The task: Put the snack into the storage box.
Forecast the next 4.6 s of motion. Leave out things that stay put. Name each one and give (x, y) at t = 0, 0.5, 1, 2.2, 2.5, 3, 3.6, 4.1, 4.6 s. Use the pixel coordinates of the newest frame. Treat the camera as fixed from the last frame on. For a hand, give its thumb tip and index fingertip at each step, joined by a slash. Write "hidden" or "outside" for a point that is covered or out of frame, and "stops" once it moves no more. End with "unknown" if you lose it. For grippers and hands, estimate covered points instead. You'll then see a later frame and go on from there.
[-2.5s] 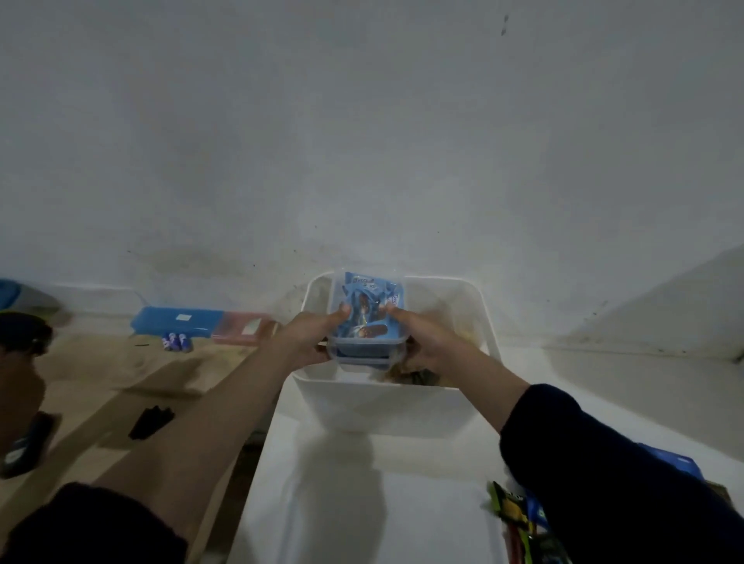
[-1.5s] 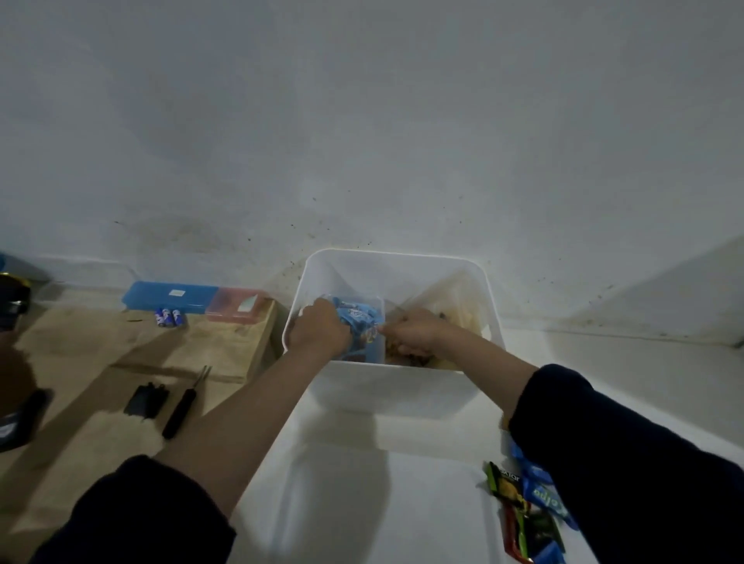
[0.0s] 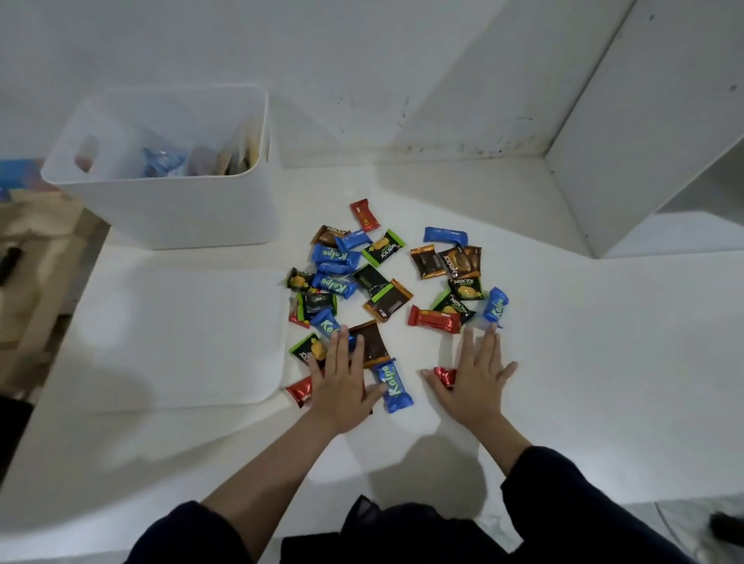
handful of brown, black and blue snack packets: (349, 331) (352, 303) (364, 302) (147, 107) (173, 164) hidden hidden hidden hidden
handful of brown and green-black snack packets: (453, 285) (448, 269) (456, 279) (195, 107) (204, 142) (196, 153) hidden hidden hidden
handful of red and black snack packets: (307, 349) (307, 349) (307, 349) (307, 349) (307, 349) (307, 349) (307, 349) (326, 307) (329, 275)
handful of green-black and blue snack packets: hidden hidden hidden hidden hidden hidden (403, 280) (430, 291) (419, 238)
left hand: (388, 378)/(357, 336) (394, 322)/(360, 284) (374, 331)/(371, 318) (141, 108)/(139, 118) (174, 140)/(171, 139) (145, 145)/(153, 144) (298, 293)/(289, 278) (371, 324)/(327, 291) (371, 298)/(322, 259)
right hand: (423, 367)/(468, 330) (422, 320)/(441, 263) (440, 305)/(450, 298) (183, 106)/(214, 105) (169, 108)/(211, 134) (163, 40)/(210, 106) (331, 256)/(362, 252) (391, 324)/(428, 275) (402, 276)/(410, 215)

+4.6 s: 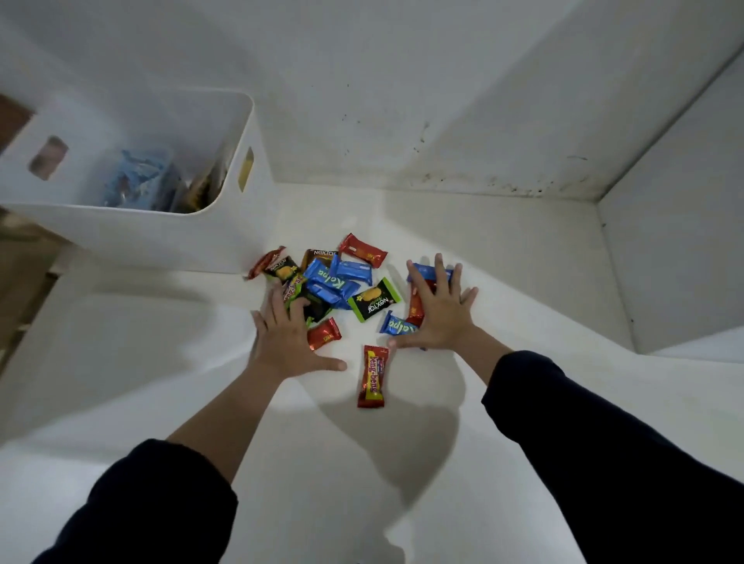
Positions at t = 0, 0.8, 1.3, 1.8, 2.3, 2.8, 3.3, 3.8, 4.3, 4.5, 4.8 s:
handful of red and black snack packets: (308, 320) (318, 313) (313, 322) (139, 204) (140, 130) (192, 195) stops
handful of green-black and blue snack packets: (413, 302) (406, 312) (416, 320) (198, 192) (159, 163) hidden hidden hidden hidden hidden hidden
handful of blue, black and red snack packets: (316, 277) (316, 277) (316, 277) (316, 277) (316, 277) (316, 277) (316, 277) (316, 277) (331, 251) (330, 255) (335, 265)
handful of red, blue and brown snack packets: hidden hidden hidden hidden hidden hidden (368, 386) (405, 368) (385, 266) (393, 272) (403, 284)
left hand: (346, 363)/(302, 302) (346, 332)/(322, 308) (315, 343)/(315, 322) (131, 227)/(118, 206) (120, 125)/(128, 148) (101, 149)/(125, 169) (278, 319)/(267, 289) (330, 291)/(284, 250) (353, 275)/(343, 241) (348, 273)/(339, 254) (347, 272)/(340, 261)
right hand: (387, 341)/(411, 264) (393, 325)/(409, 309) (400, 319)/(421, 314) (193, 211)/(230, 172) (155, 191)/(171, 128) (159, 165)/(188, 147) (353, 361)/(404, 329) (352, 361)/(417, 317) (355, 298)/(364, 239) (362, 296)/(378, 267) (381, 291)/(396, 285)

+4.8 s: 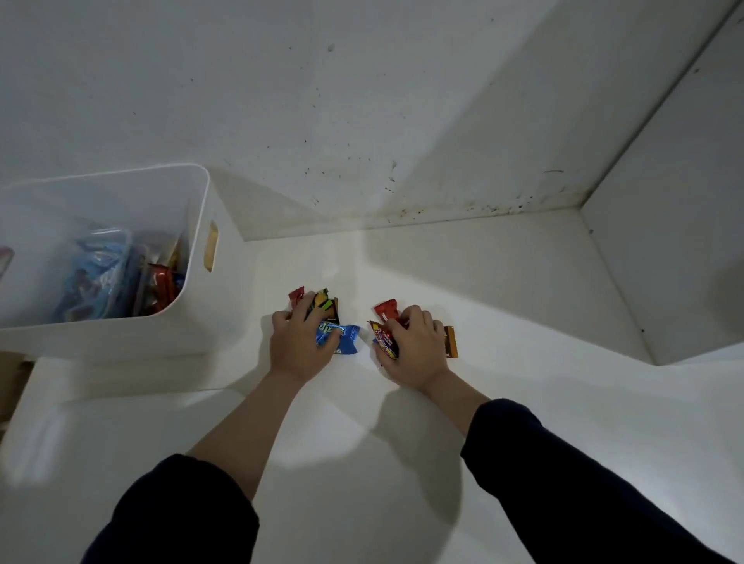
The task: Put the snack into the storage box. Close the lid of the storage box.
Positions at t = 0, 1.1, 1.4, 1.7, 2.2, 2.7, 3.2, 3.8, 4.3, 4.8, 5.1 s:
white storage box lid: (122, 459) (122, 459) (122, 459) (122, 459) (122, 459) (122, 459) (122, 459) (86, 527) outside (64, 247) (84, 245)
handful of blue, black and red snack packets: (323, 323) (332, 363) (243, 342) (65, 296) (75, 248) (106, 288) (106, 288) (106, 288) hidden hidden hidden
handful of red, blue and brown snack packets: (398, 330) (433, 358) (355, 336) (158, 287) (107, 218) (135, 281) (135, 281) (135, 281) hidden hidden hidden
left hand: (337, 331)/(327, 317) (350, 400)/(341, 376) (264, 379)/(246, 359) (94, 327)/(49, 316) (91, 272)/(63, 242) (19, 299)/(44, 290) (14, 550)/outside outside outside outside outside
right hand: (377, 345)/(391, 333) (410, 370)/(425, 386) (326, 305)/(333, 322) (95, 241)/(110, 265) (38, 207)/(65, 223) (90, 269)/(100, 282) (203, 529)/(253, 493) (195, 548)/(243, 516) (87, 348)/(138, 331) (120, 259)/(162, 249) (141, 278)/(197, 245)

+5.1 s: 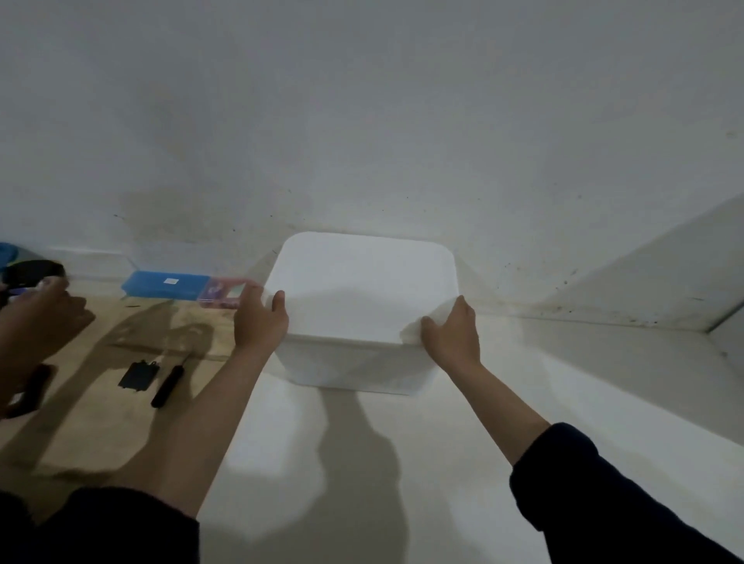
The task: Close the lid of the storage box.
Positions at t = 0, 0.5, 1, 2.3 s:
left hand: (277, 290)/(259, 285) (284, 294)/(262, 287) (312, 284)/(288, 258) (340, 296)/(314, 270)
right hand: (424, 318)/(455, 302) (425, 321)/(455, 300) (414, 303)/(455, 283) (391, 309)/(408, 282)

